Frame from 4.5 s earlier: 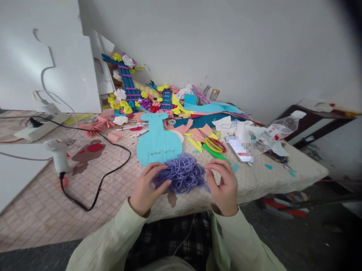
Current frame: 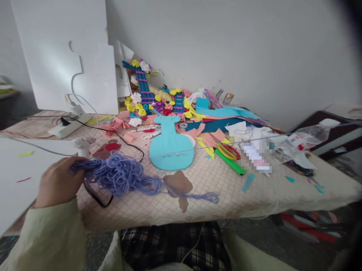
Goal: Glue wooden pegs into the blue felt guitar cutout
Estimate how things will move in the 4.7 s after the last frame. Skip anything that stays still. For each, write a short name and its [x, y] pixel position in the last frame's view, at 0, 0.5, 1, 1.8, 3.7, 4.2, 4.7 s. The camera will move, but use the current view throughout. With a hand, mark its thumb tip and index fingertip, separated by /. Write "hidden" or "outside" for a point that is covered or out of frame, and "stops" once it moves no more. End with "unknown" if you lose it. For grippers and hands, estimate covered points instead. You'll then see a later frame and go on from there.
purple yarn bundle: [117, 175] [122, 176] [131, 180] [128, 181] [115, 175] stops
left hand: [82, 167]/[86, 159] [103, 163]/[103, 153] [128, 173]/[125, 151] [116, 181]/[122, 161] unknown

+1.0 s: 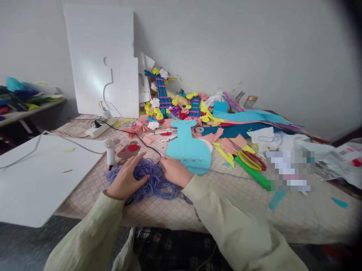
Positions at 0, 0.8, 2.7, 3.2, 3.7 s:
purple yarn bundle: [148, 181] [147, 182] [136, 175] stops
left hand: [147, 174]/[145, 153] [136, 181]/[143, 162] unknown
right hand: [165, 169]/[158, 164] [266, 148]/[263, 160] [324, 90]/[309, 96] [284, 108]/[285, 109] [228, 186]/[224, 177]

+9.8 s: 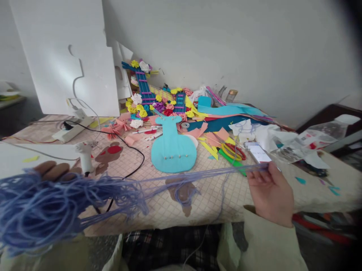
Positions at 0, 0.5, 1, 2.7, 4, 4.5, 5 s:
purple yarn bundle: [48, 207] [42, 188] [156, 197] [136, 201] [162, 189] stops
right hand: [269, 163]/[271, 173] [234, 165]/[233, 171] [173, 180]/[170, 175] [163, 204]/[159, 187] [191, 182]/[184, 176] [198, 180]/[194, 176] [166, 190]/[166, 185]

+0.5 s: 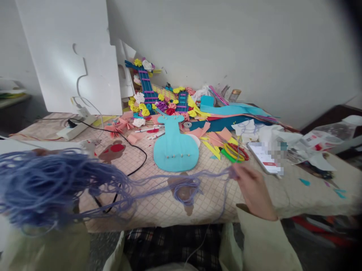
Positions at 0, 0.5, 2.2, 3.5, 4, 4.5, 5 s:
purple yarn bundle: [48, 184] [159, 196] [140, 199] [164, 188] [164, 187] [165, 186] [160, 183]
right hand: [237, 165]/[236, 171] [176, 179]/[173, 174] [166, 202]/[162, 186] [193, 182]/[187, 175] [201, 180]/[196, 175] [168, 188]/[169, 184] [208, 179]/[208, 181]

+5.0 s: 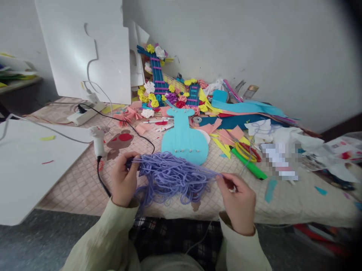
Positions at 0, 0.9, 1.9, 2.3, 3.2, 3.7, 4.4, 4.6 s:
purple yarn bundle: [170, 176] [168, 181] [164, 183] [170, 184] [170, 187] [141, 168] [100, 162] [108, 161]
left hand: [139, 158]/[138, 157] [153, 169]/[158, 161] [144, 163]/[149, 161] [141, 162]/[143, 158] [157, 185]/[169, 170] [119, 169]/[122, 155] [76, 154]/[74, 141] [83, 151]/[82, 138]
right hand: [219, 177]/[219, 179] [197, 175]/[192, 170] [197, 174]/[193, 166] [201, 172]/[196, 167] [198, 191]/[193, 188] [245, 187]/[238, 186] [284, 185]/[282, 185] [277, 179]/[273, 178]

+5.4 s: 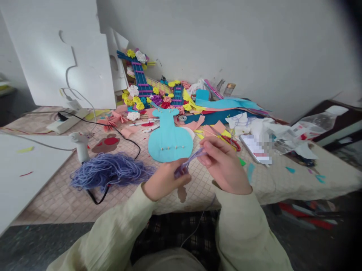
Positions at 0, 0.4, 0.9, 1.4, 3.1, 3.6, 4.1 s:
purple yarn bundle: [110, 171] [109, 171] [105, 170] [104, 171] [104, 171] [103, 172] [98, 172]
left hand: [189, 176]/[189, 165] [180, 163]/[182, 164] [166, 161]/[170, 159] [158, 158]/[167, 156] [57, 130]/[59, 127] [39, 130]/[41, 128] [54, 152]/[59, 138]
right hand: [205, 143]/[200, 143] [184, 167]/[184, 160] [212, 175]/[212, 184] unknown

